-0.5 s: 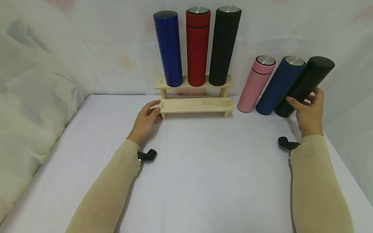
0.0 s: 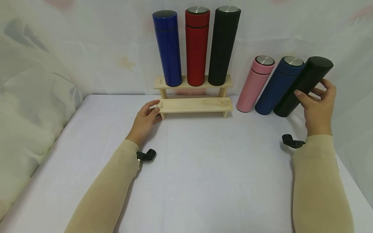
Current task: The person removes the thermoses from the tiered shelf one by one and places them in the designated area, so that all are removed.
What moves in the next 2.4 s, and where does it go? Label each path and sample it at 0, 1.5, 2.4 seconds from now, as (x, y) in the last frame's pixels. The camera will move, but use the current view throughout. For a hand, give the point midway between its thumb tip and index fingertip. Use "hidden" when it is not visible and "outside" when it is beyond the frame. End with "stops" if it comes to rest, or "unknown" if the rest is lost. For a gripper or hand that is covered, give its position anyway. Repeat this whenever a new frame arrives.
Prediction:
black thermos with black lid: (302, 85) (297, 91) (297, 91)
right hand: (306, 83) (314, 57) (257, 68)

